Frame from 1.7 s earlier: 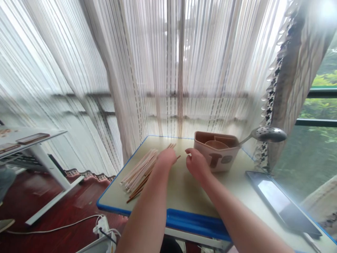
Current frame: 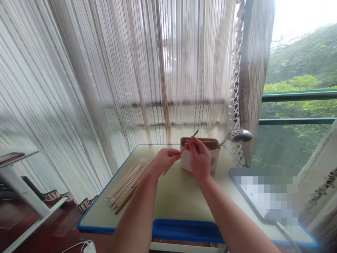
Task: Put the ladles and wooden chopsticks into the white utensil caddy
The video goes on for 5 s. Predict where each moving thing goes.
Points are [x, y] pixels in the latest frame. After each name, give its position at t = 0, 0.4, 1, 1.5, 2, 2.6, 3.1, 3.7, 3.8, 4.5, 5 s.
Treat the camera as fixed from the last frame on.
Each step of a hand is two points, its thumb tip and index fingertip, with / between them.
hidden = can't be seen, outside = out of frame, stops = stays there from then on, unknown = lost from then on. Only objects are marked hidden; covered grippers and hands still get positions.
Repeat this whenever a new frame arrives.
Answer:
wooden chopstick: [182, 151] [187, 147] [180, 134] [205, 123] [219, 115] [214, 117] [207, 120] [200, 129] [200, 131] stops
left hand: [181, 156]/[184, 155] [184, 153]/[185, 150] [181, 147]/[182, 143] [201, 137]/[201, 135] [212, 126]/[213, 125] [211, 128]/[211, 127] [206, 131]/[206, 130] [200, 135]/[201, 135] [200, 135]/[201, 136] [200, 135]/[200, 136] [198, 136]/[198, 138]
right hand: [192, 142]/[191, 138] [195, 141]/[193, 138] [180, 120]/[179, 119] [208, 111]/[207, 106] [230, 104]/[226, 100] [223, 107]/[218, 105] [213, 110]/[210, 108] [202, 123]/[200, 121] [202, 124]/[200, 123] [203, 119]/[200, 116] [203, 119]/[200, 117]

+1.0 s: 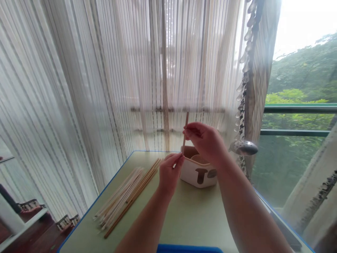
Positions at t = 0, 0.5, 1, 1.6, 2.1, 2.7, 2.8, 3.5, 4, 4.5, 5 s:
wooden chopstick: [184, 144] [210, 134] [225, 125] [219, 127] [211, 129] [202, 138] [202, 140] [202, 141] [201, 142] [201, 140] [210, 143]
left hand: [183, 158]/[184, 154] [205, 148]/[205, 145] [216, 136]/[217, 135] [214, 138]/[215, 138] [209, 141]/[209, 139] [202, 144]/[202, 144] [202, 144]/[202, 145] [201, 144]/[201, 145] [199, 145]/[200, 147] [186, 137]/[184, 135] [163, 166]/[159, 164]
right hand: [185, 130]/[184, 129] [216, 122]/[214, 117] [238, 116]/[234, 112] [230, 119]/[225, 116] [218, 120]/[214, 117] [204, 132]/[202, 130] [204, 133]/[202, 132] [206, 128]/[202, 124] [206, 127]/[203, 125] [205, 122]/[202, 118] [201, 121]/[200, 116]

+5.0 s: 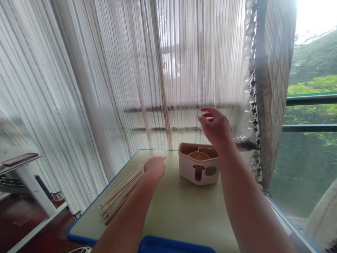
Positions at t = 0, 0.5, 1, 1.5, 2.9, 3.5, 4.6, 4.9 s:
wooden chopstick: [213, 141] [225, 144] stops
wooden chopstick: hidden hidden [130, 201] [127, 206] [164, 169] [177, 154] [239, 119] [232, 126]
left hand: [164, 166]/[161, 164] [159, 174]/[160, 170] [154, 171]/[155, 169] [154, 171]/[155, 169] [168, 173]/[169, 175] [179, 168]/[180, 166] [223, 135]/[224, 135] [224, 140]/[224, 141]
right hand: [201, 117]/[200, 111] [162, 148]/[160, 146] [167, 162]/[165, 163] [169, 162]/[170, 157] [173, 132]/[170, 133] [181, 125]/[179, 125] [254, 101]/[247, 101] [238, 110]/[234, 109]

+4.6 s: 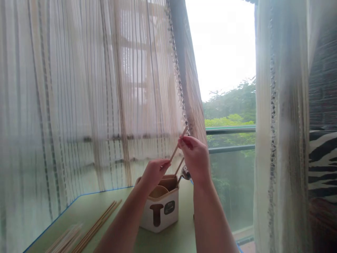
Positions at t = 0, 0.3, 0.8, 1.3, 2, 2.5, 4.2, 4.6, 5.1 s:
wooden chopstick: [174, 153] [174, 157] [172, 156] [176, 169] stops
left hand: [171, 164]/[173, 164] [173, 169]/[175, 170] [172, 165]/[173, 165] [172, 175]/[173, 174] [173, 175]/[173, 176] [173, 175]/[175, 175] [105, 230]/[103, 226] [93, 231]/[98, 227] [98, 229]/[100, 225]
right hand: [180, 139]/[178, 139] [176, 144]/[174, 143] [174, 144]/[172, 144] [180, 145]/[178, 141] [185, 147]/[184, 145] [185, 150]/[184, 152] [109, 188]/[109, 186] [113, 215]/[111, 213] [115, 214]/[114, 214]

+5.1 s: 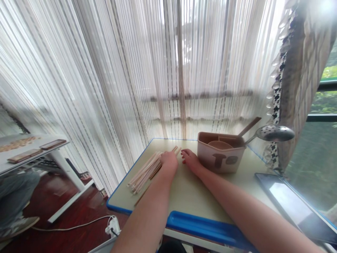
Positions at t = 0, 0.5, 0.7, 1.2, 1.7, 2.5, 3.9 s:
wooden chopstick: [147, 187] [180, 159] [180, 157] [181, 145] [191, 138] [238, 109] [276, 111]
left hand: [173, 157]/[172, 156] [181, 164]/[177, 160] [178, 162]/[177, 160] [179, 147]/[178, 150] [188, 145]/[189, 145] [220, 127]/[221, 126] [250, 125]/[253, 122]
right hand: [183, 152]/[181, 152] [184, 150]/[182, 151] [185, 150]/[182, 152] [186, 141]/[184, 142] [194, 124]/[191, 125] [242, 99]/[240, 93] [299, 84]/[290, 78]

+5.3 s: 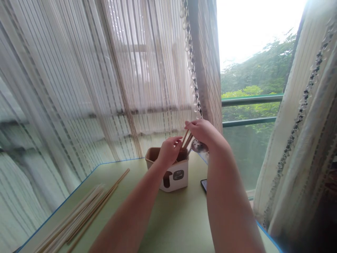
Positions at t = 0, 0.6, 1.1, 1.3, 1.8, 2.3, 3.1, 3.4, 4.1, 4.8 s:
wooden chopstick: [184, 138] [186, 139] [184, 139] [185, 140] [184, 143] [180, 145] stops
wooden chopstick: [102, 207] [102, 207] [102, 207] [102, 207] [102, 207] [102, 207] [102, 207] [84, 226] [101, 197] [119, 188]
left hand: [181, 142]/[183, 138] [183, 146]/[186, 143] [181, 144]/[183, 141] [182, 145]/[187, 143] [174, 146]/[171, 145] [132, 160]/[134, 156] [113, 189]/[112, 189] [108, 183]/[111, 184] [110, 174]/[115, 165] [121, 180]/[121, 178]
right hand: [187, 120]/[186, 127] [190, 117]/[191, 132] [185, 121]/[190, 133] [189, 122]/[191, 131] [184, 122]/[185, 129] [159, 121]/[160, 125] [125, 179]/[124, 179] [126, 178]/[124, 178] [130, 174]/[128, 179] [128, 173]/[127, 178]

